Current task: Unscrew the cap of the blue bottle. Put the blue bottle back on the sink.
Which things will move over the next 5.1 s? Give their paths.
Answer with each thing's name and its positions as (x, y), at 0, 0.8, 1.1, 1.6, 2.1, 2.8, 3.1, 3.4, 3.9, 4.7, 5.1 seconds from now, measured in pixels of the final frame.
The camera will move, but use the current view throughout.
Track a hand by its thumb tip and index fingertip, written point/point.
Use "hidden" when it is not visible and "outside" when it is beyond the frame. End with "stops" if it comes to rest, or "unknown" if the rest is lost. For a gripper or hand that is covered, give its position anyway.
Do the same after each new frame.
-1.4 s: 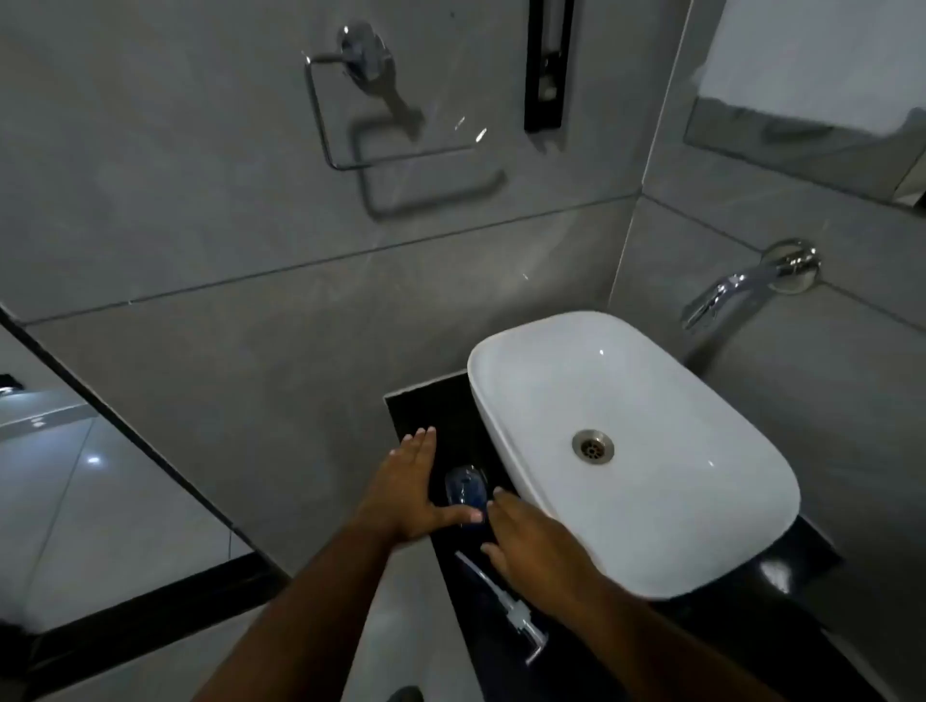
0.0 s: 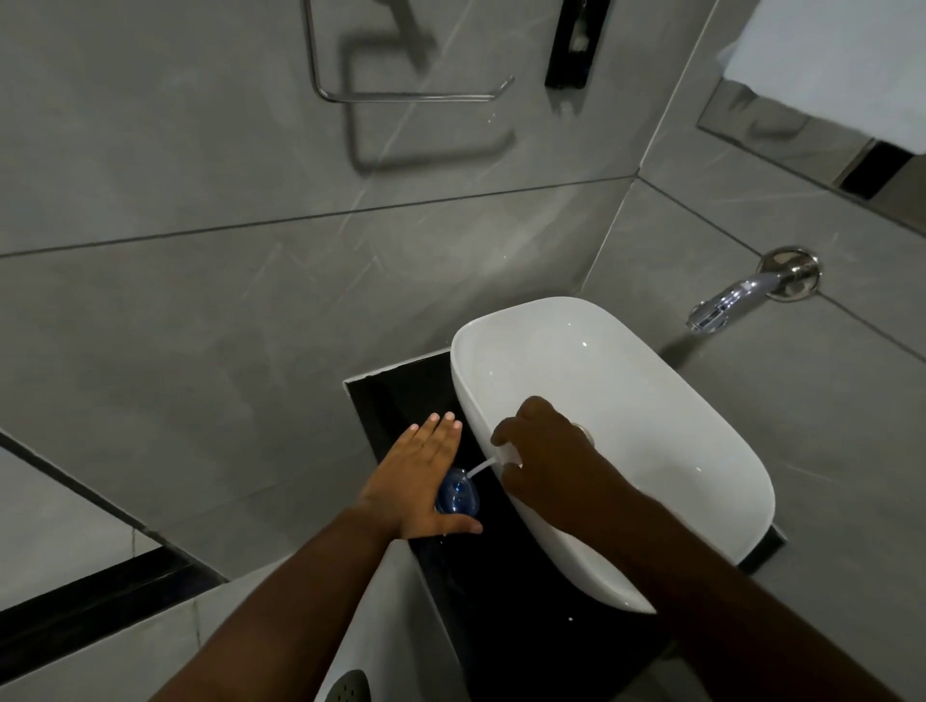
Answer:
white pump cap with tube: (505, 456) (459, 473) (462, 480) stops
right hand: (498, 455)/(493, 429) (450, 484)/(453, 465) (464, 487)/(462, 463) (468, 493)/(468, 467) (482, 489)/(483, 490) (468, 490)/(465, 475) (462, 494)/(462, 475) (452, 494)/(459, 478) (449, 491)/(458, 469) (453, 477)/(463, 471) (469, 475)/(460, 457)

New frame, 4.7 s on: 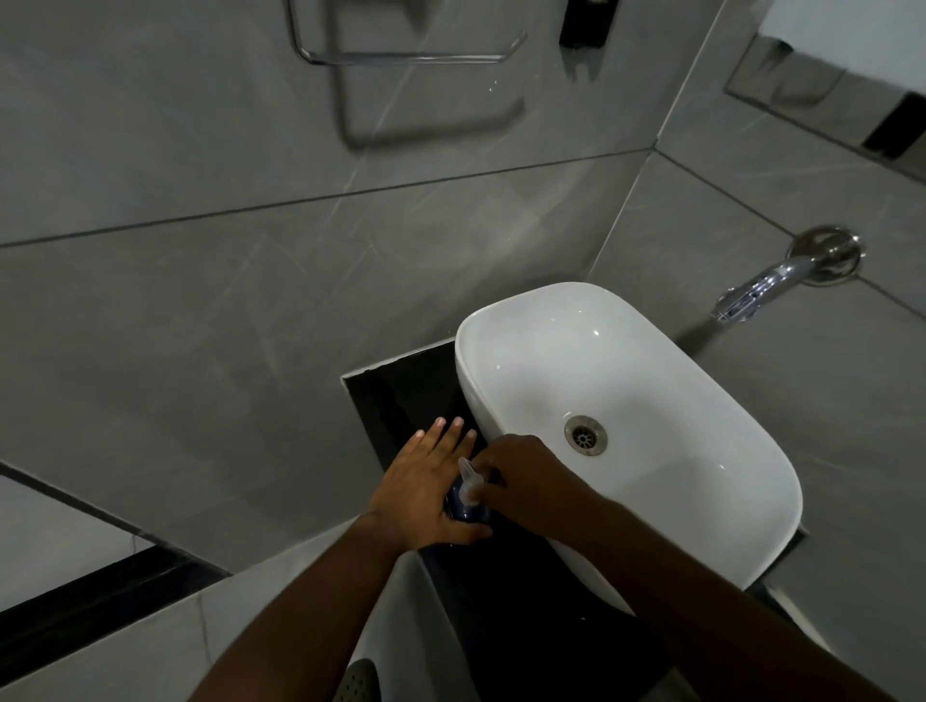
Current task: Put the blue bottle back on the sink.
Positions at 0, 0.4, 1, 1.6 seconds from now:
blue soap bottle: (466, 502) (466, 505) (465, 506) (393, 419)
white pump cap with tube: (470, 485) (470, 491) (471, 490) (400, 398)
left hand: (493, 527)/(473, 426) (492, 528)/(469, 427) (493, 536)/(456, 428) (412, 439)/(385, 386)
right hand: (462, 485)/(473, 477) (480, 481)/(469, 461) (471, 494)/(465, 450) (406, 407)/(404, 415)

